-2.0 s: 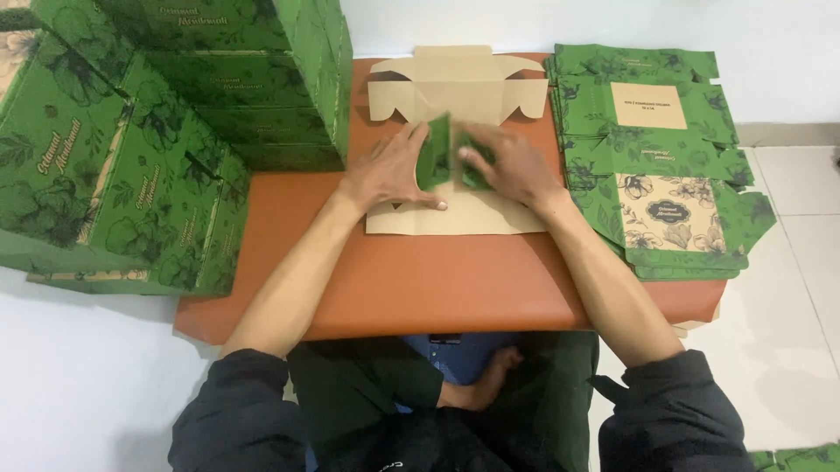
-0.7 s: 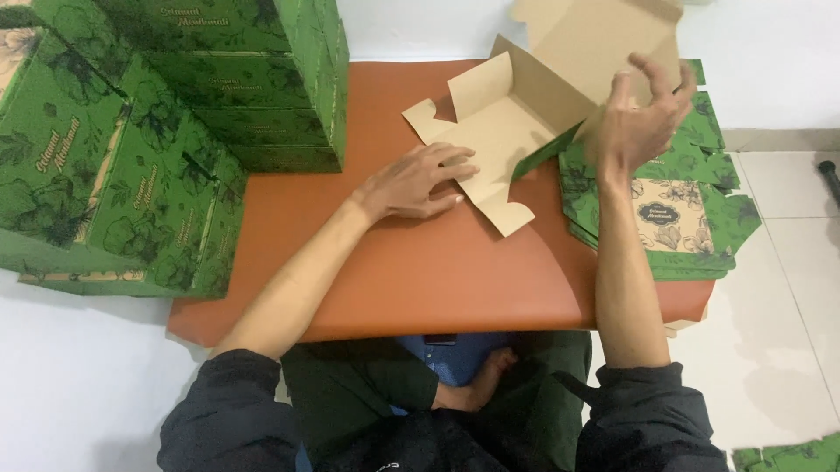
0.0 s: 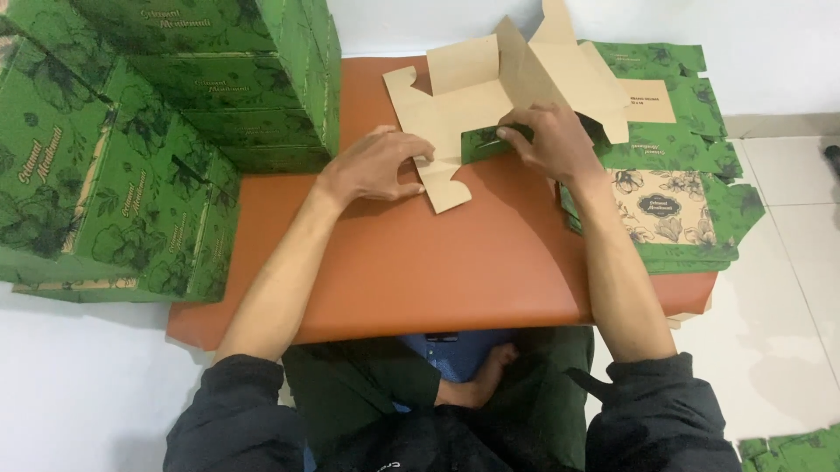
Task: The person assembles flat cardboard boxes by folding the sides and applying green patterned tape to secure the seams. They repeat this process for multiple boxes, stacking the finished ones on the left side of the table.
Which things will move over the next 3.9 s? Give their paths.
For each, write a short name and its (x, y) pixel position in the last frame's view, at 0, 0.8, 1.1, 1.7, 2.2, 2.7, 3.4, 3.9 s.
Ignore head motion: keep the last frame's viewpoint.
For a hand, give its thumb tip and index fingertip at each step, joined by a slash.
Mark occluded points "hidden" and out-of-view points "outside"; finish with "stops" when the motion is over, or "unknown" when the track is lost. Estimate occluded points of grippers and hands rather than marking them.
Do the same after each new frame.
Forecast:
green floral cardboard box: (496, 105) (482, 116) (480, 115) (479, 116) (453, 100) (462, 106) stops
left hand: (421, 189)/(428, 165) (436, 140)/(425, 146) (443, 141)/(439, 134) (458, 163)/(459, 141) (423, 128)/(420, 122) (435, 144)/(433, 137) stops
right hand: (503, 132)/(501, 129) (469, 139)/(468, 137) (471, 143)/(469, 140) (470, 151)/(464, 142) (546, 175)/(501, 133) (475, 137)/(473, 130) (466, 145)/(480, 137) (460, 153)/(468, 140)

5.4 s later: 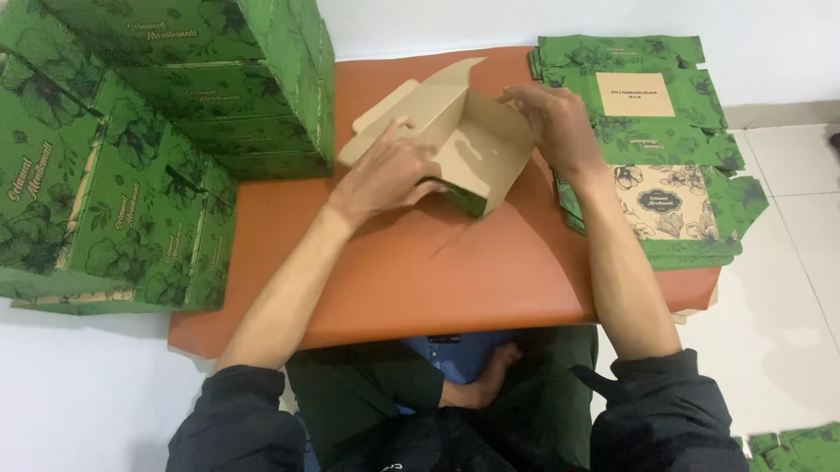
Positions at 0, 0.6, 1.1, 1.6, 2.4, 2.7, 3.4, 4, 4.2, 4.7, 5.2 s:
green floral cardboard box: (466, 142) (452, 128) (452, 129) (450, 116) (451, 118) (452, 119) (468, 153) (458, 157) (464, 153) (447, 121) (450, 119)
left hand: (446, 191)/(434, 186) (442, 172)/(445, 144) (444, 173)/(443, 134) (406, 165)/(432, 165) (442, 149)/(434, 145) (444, 160)/(433, 150) (374, 127)/(423, 116) (394, 118)/(380, 118) (390, 99)/(389, 80) (385, 94)/(385, 86) (388, 108)/(383, 65)
right hand: (515, 104)/(502, 99) (480, 172)/(493, 166) (474, 164)/(482, 147) (484, 149)/(494, 137) (476, 153)/(484, 141) (469, 163)/(478, 149) (521, 99)/(515, 56) (517, 88)/(503, 98) (523, 80)/(519, 79) (536, 80)/(531, 77) (528, 90)/(530, 79)

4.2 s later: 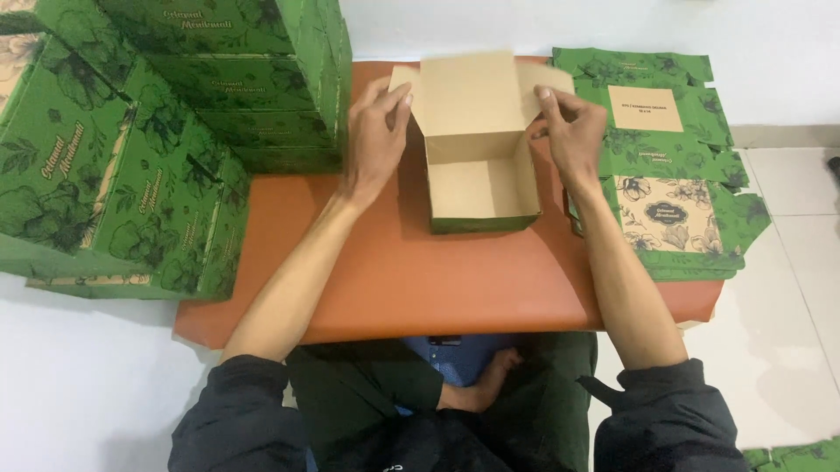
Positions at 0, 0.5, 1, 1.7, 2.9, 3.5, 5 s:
green floral cardboard box: (478, 157) (464, 125) (466, 123) (467, 135) (464, 129) (463, 127) (448, 20)
left hand: (408, 101)/(408, 83) (405, 96)/(406, 88) (405, 110)/(405, 68) (416, 124)/(413, 60) (445, 139)/(464, 119) (444, 152)/(459, 136) (383, 49)/(426, 15)
right hand: (540, 89)/(535, 88) (553, 90)/(548, 86) (544, 99)/(547, 89) (536, 123)/(521, 90) (492, 140)/(481, 118) (482, 155)/(476, 126) (523, 123)/(556, 60)

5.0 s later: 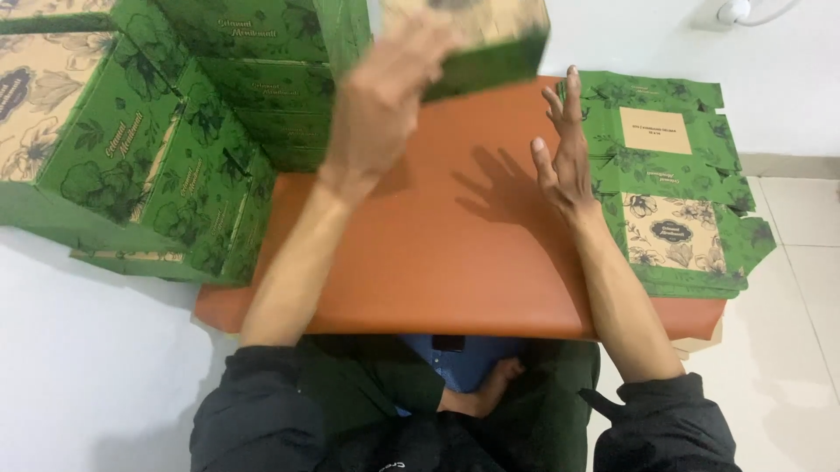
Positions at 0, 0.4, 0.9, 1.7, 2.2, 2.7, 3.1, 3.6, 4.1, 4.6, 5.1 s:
green floral cardboard box: (472, 39) outside hidden hidden hidden hidden hidden hidden hidden hidden hidden
flat green floral box blank with brown inside: (663, 178) (663, 178) (663, 178) (663, 178) (663, 178) (657, 176) (630, 145) (546, 76) (470, 137) (476, 146) (472, 144)
left hand: (412, 62)/(453, 33) (368, 15)/(394, 4) (299, 52)/(316, 37) (456, 53)/(492, 21) (484, 190)/(488, 171) (482, 186)/(486, 173) (481, 184)/(487, 170) (456, 152)/(460, 98) (427, 151)/(434, 141) (430, 150)/(434, 142) (484, 199)/(476, 150)
right hand: (537, 136)/(570, 80) (519, 138)/(538, 88) (513, 143)/(521, 98) (567, 135)/(622, 111) (572, 143)/(591, 148) (587, 137)/(592, 139) (638, 108)/(637, 119) (662, 15)/(672, 54) (550, 127)/(551, 128) (524, 151)/(551, 115) (539, 139)/(560, 137)

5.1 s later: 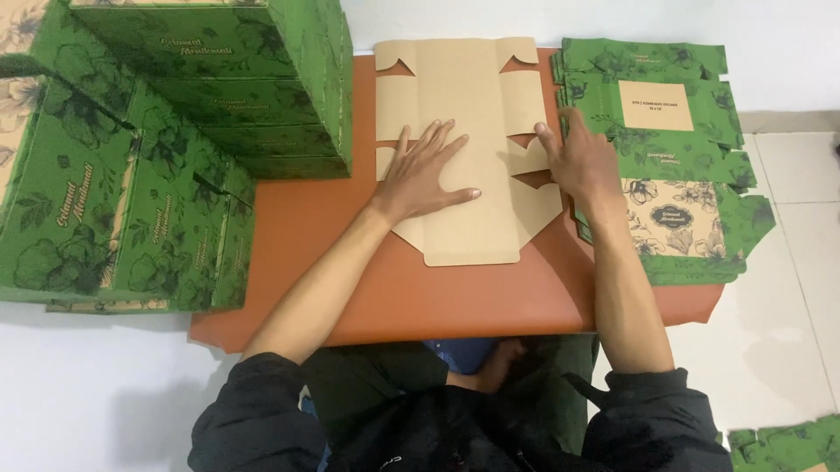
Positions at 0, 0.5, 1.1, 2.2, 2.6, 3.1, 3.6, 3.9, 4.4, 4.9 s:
left hand: (479, 196)/(466, 140) (482, 198)/(469, 140) (478, 202)/(468, 142) (445, 145)/(413, 174) (443, 138)/(416, 173) (451, 171)/(443, 176) (422, 199)/(421, 196) (423, 242)/(423, 237) (423, 251)/(418, 237) (448, 221)/(461, 181)
right hand: (535, 127)/(556, 120) (512, 143)/(502, 116) (512, 217)/(500, 200) (496, 221)/(510, 209) (492, 217)/(495, 212) (463, 205)/(493, 214) (462, 205)/(491, 212) (463, 205)/(492, 210) (465, 205)/(492, 211) (474, 231)/(490, 205)

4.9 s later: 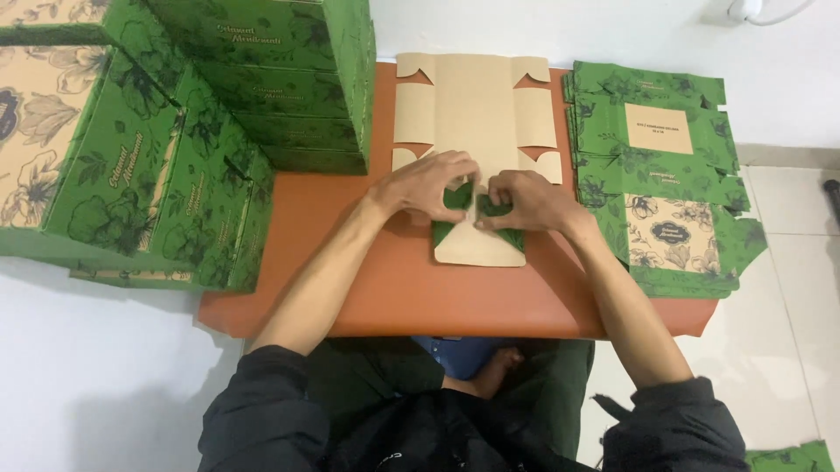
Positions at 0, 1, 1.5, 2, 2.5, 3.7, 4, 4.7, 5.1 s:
left hand: (462, 220)/(476, 183) (461, 229)/(430, 200) (457, 253)/(446, 211) (451, 255)/(443, 213) (482, 201)/(482, 175) (486, 205)/(490, 172) (486, 205)/(489, 171) (437, 144)/(437, 143) (451, 130)/(457, 118)
right hand: (485, 233)/(502, 209) (485, 247)/(489, 216) (466, 254)/(481, 216) (523, 259)/(496, 207) (523, 176)/(538, 144) (518, 168)/(521, 170) (516, 173)/(523, 172) (504, 174)/(506, 171) (501, 176)/(495, 169)

